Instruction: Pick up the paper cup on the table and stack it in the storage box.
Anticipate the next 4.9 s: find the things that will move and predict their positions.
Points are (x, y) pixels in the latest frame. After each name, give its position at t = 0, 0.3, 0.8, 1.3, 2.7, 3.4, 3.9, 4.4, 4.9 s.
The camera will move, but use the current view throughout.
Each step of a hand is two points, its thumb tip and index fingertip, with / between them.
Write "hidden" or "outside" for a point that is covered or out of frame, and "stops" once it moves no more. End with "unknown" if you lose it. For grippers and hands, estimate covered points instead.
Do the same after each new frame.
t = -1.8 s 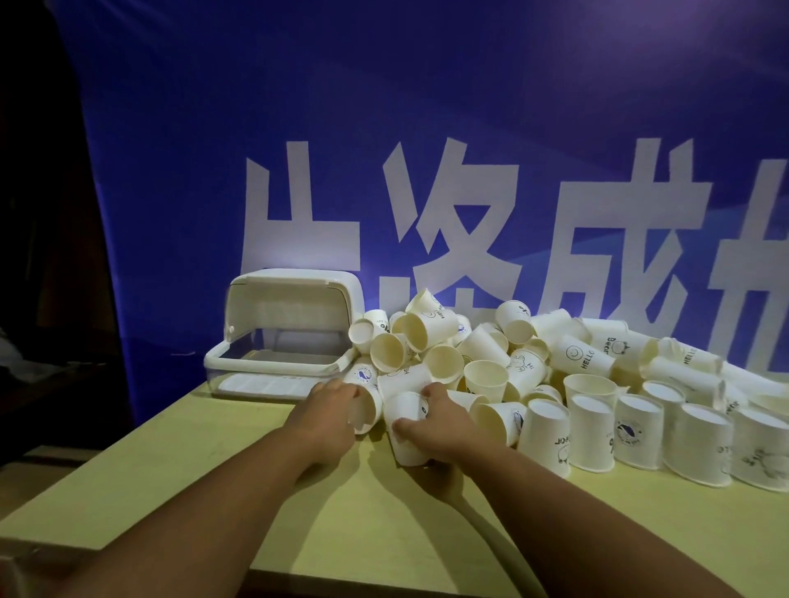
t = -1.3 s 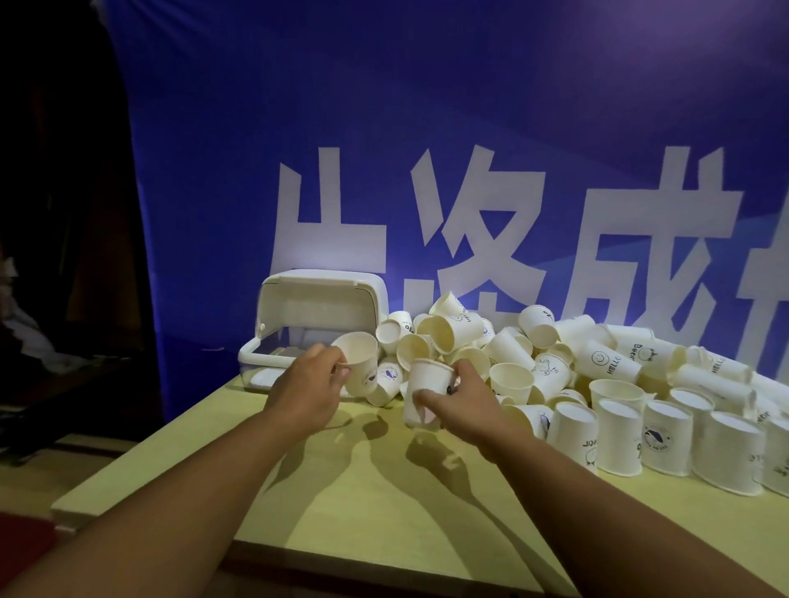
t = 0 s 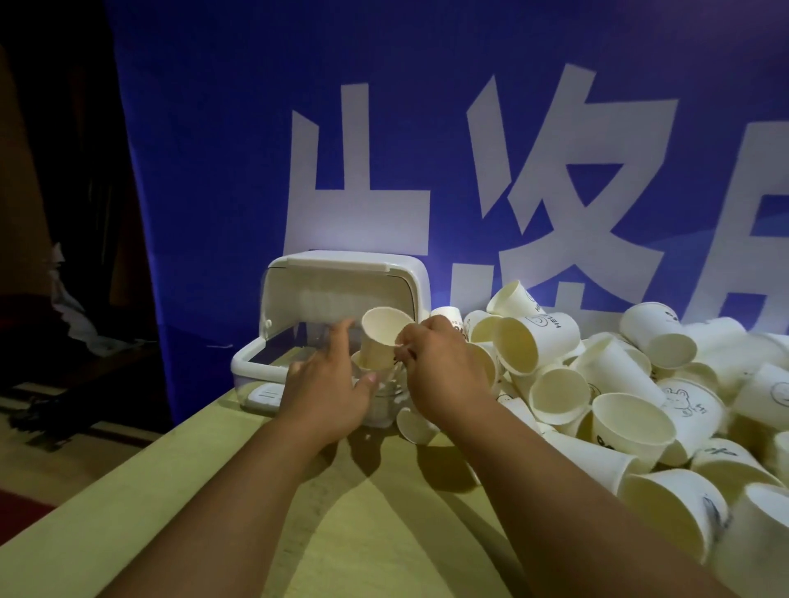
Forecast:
white paper cup: (383, 338) (378, 363) (368, 356) (368, 356) hidden hidden hidden hidden hidden
paper cup with HELLO smiley: (483, 365) (483, 365) (483, 365) (492, 364) (355, 319) (373, 362) hidden hidden hidden
printed white paper cup: (536, 342) (536, 342) (519, 345) (534, 337) (430, 286) (371, 328) (379, 355) stops
paper cup with HELLO smiley: hidden hidden (491, 498) (491, 498) (491, 498) (491, 498) (491, 498) (491, 498) (491, 474)
left hand: (375, 371)/(358, 321) (365, 360)/(365, 341) (443, 368)/(445, 350) (511, 381)/(486, 337) (340, 317)/(344, 321) (355, 352)/(342, 306) (365, 351)/(367, 342) (459, 446)/(465, 431) (459, 430)/(468, 431)
right hand: (400, 345)/(400, 333) (401, 381)/(393, 359) (507, 309)/(519, 285) (546, 328)/(557, 298) (463, 298)/(462, 274) (404, 323)/(386, 316) (393, 346)/(381, 331) (427, 360)/(451, 321) (443, 352)/(456, 345)

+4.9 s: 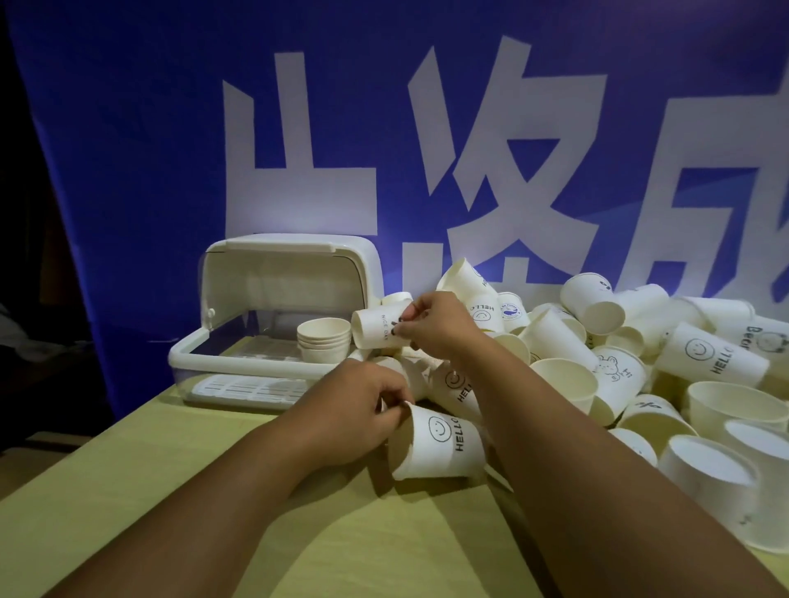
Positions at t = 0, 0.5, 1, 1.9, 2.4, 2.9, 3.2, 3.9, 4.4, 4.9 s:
paper cup with HELLO smiley: (436, 444) (307, 294) (321, 308) (331, 342) hidden hidden hidden hidden hidden hidden
paper cup with percent sign: (382, 327) (393, 258) (368, 244) (332, 309) (327, 328) (324, 327) (322, 326) hidden hidden hidden
paper cup with blue logo: (367, 393) (367, 393) (367, 393) (367, 393) (367, 393) (367, 393) (387, 387) (370, 332) (307, 290) (292, 277)
paper cup with blue logo: (491, 358) (491, 358) (491, 358) (491, 358) (491, 358) (490, 359) (489, 360) (485, 310) (395, 274) (374, 265)
left hand: (406, 405)/(415, 405) (263, 303)/(269, 300) (287, 317)/(302, 314) (306, 335)/(307, 272) (308, 332)/(310, 318) (353, 348)/(344, 331) (413, 395)/(384, 364) (370, 357)/(346, 294) (318, 318)/(276, 237) (309, 308)/(277, 281)
right hand: (392, 331)/(403, 322) (412, 260)/(415, 245) (386, 248)/(386, 242) (351, 319)/(337, 307) (346, 346)/(334, 343) (415, 313)/(416, 312) (503, 355)/(498, 320) (512, 295)/(510, 275) (429, 287)/(424, 270) (396, 289)/(393, 275)

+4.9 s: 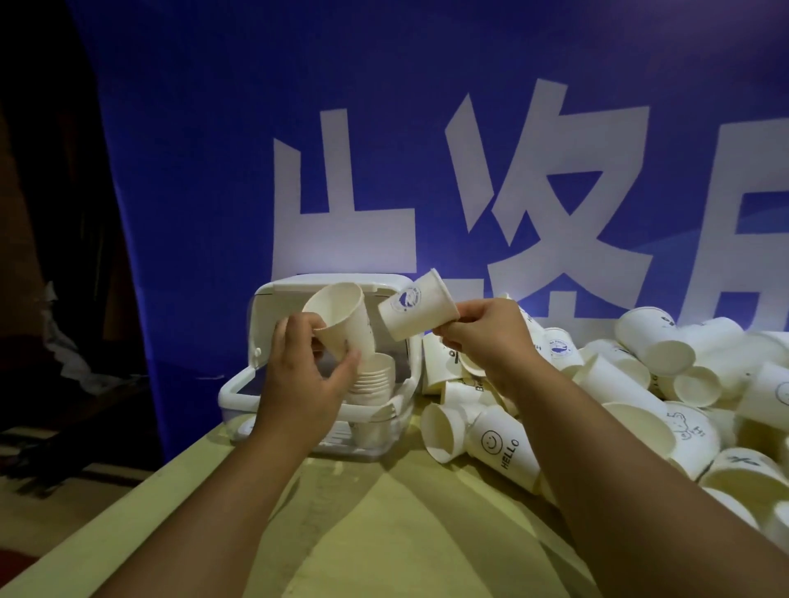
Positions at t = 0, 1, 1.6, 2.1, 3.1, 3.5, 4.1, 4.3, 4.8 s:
paper cup with blue logo: (341, 322) (371, 367) hidden hidden hidden hidden hidden hidden hidden
paper cup with blue logo: (418, 306) (386, 318) (364, 359) (354, 359) hidden hidden hidden hidden hidden
paper cup with blue logo: (449, 432) (449, 432) (449, 432) (449, 432) (452, 377) (346, 313) (364, 361) (366, 369) hidden
paper cup with percent sign: hidden hidden hidden hidden (604, 408) (483, 327) (394, 306) (377, 326) (366, 347)
left hand: (354, 350)/(324, 324) (378, 379)/(358, 340) (363, 376)/(354, 348) (435, 397)/(427, 370) (422, 371)/(423, 363) (330, 332)/(334, 333) (374, 372)/(360, 354) (379, 382)/(337, 314) (372, 375)/(360, 330)
right hand: (440, 328)/(437, 314) (422, 323)/(408, 317) (401, 386)/(371, 349) (524, 364)/(542, 344) (583, 369)/(603, 341) (488, 323)/(491, 309) (413, 312)/(406, 309) (405, 342)/(391, 336) (383, 363)/(372, 352)

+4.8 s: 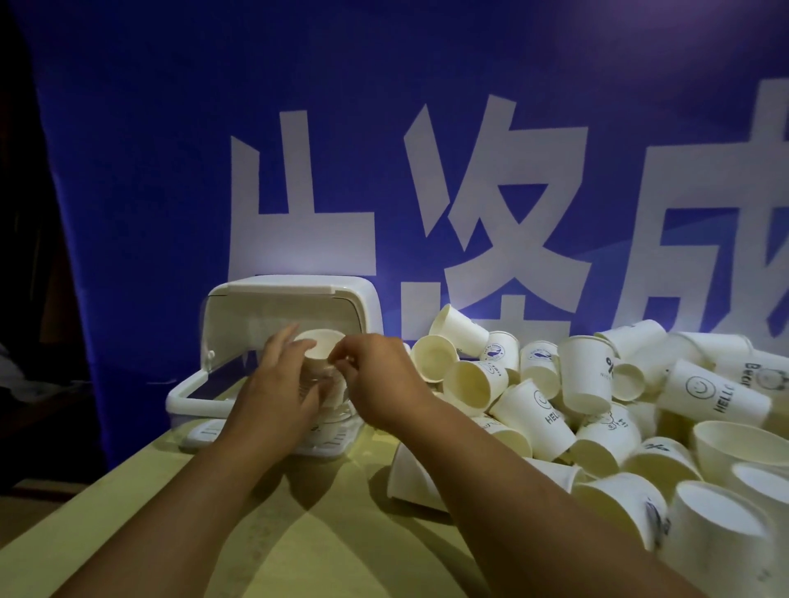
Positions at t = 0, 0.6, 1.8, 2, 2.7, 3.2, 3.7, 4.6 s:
paper cup with HELLO smiley: hidden hidden (391, 315) (335, 301) (297, 333) (313, 354) hidden hidden
printed white paper cup: (587, 374) hidden (516, 306) (461, 292) (352, 294) (329, 310) (311, 346) (304, 344)
left hand: (327, 377)/(316, 332) (389, 382)/(383, 370) (367, 346)/(376, 321) (314, 329)/(318, 322) (279, 340)/(282, 345) (329, 371)/(280, 309) (312, 365)/(299, 334) (416, 371)/(432, 347)
right hand: (337, 364)/(327, 354) (550, 322)/(552, 310) (517, 299)/(518, 286) (476, 293)/(476, 282) (363, 295)/(362, 282) (351, 318)/(343, 305) (351, 386)/(317, 342) (472, 357)/(436, 317)

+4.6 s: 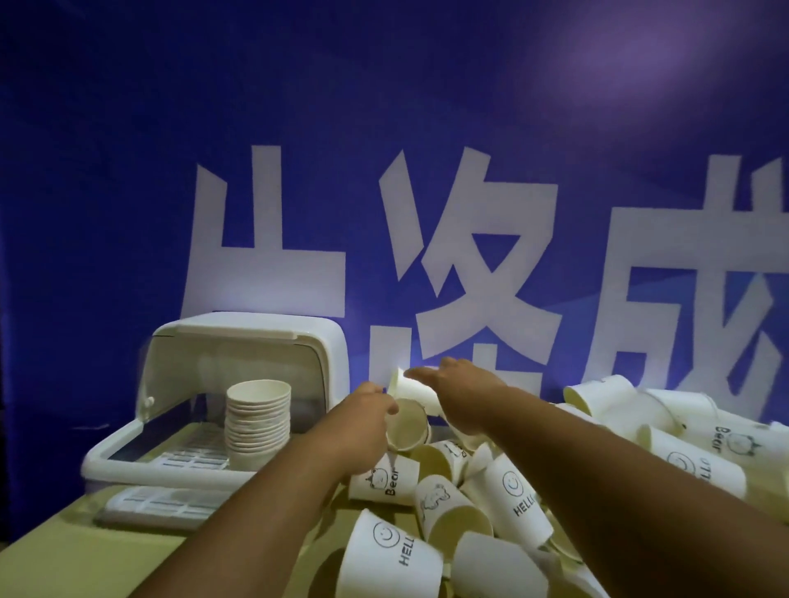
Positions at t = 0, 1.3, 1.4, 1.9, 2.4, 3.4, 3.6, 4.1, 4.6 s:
white paper cup: (406, 424) (273, 347) (253, 340) (243, 371) (259, 409) hidden hidden hidden hidden
white paper cup: (415, 390) (352, 338) (335, 334) (317, 336) (279, 362) (264, 389) stops
paper cup with blue logo: (527, 442) (527, 442) (527, 442) (527, 442) (527, 442) (527, 442) (527, 442) (553, 451) (513, 392)
left hand: (382, 427)/(400, 399) (248, 384)/(250, 353) (230, 373)/(230, 357) (205, 389)/(220, 382) (274, 417)/(226, 333) (358, 419)/(357, 415) (459, 437)/(455, 420) (530, 441)/(531, 413) (480, 376)/(485, 379)
right hand: (442, 412)/(405, 366) (372, 343)/(370, 338) (350, 339)/(347, 331) (335, 347)/(334, 329) (306, 376)/(294, 365) (434, 377)/(436, 384) (564, 412)/(555, 399) (655, 457)/(638, 444) (599, 411)/(591, 400)

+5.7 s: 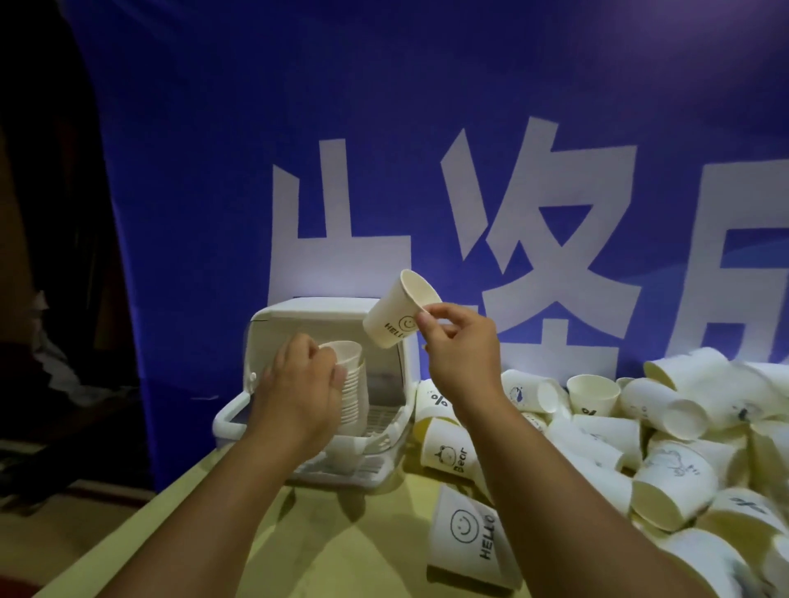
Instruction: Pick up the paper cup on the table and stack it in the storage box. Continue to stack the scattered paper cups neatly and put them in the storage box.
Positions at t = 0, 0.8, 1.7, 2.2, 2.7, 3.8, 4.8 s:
paper cup with HELLO smiley: (401, 309) (362, 359) hidden hidden hidden hidden hidden
stack of paper cups: (349, 397) (363, 392) (300, 374) (288, 375) (291, 369) stops
paper cup with HELLO smiley: (473, 538) (473, 538) (473, 538) (473, 538) (473, 538) (458, 508) (361, 400)
paper cup with blue logo: hidden hidden hidden hidden hidden (566, 491) (415, 362)
left hand: (339, 362)/(332, 372) (379, 406)/(337, 329) (288, 385)/(286, 344) (276, 393)/(286, 369) (312, 418)/(313, 419) (457, 492)/(448, 498) (374, 402)/(368, 405)
right hand: (418, 311)/(418, 307) (382, 384)/(378, 339) (307, 400)/(311, 352) (303, 391)/(299, 366) (365, 394)/(363, 396) (573, 528)/(566, 435) (406, 358)/(449, 326)

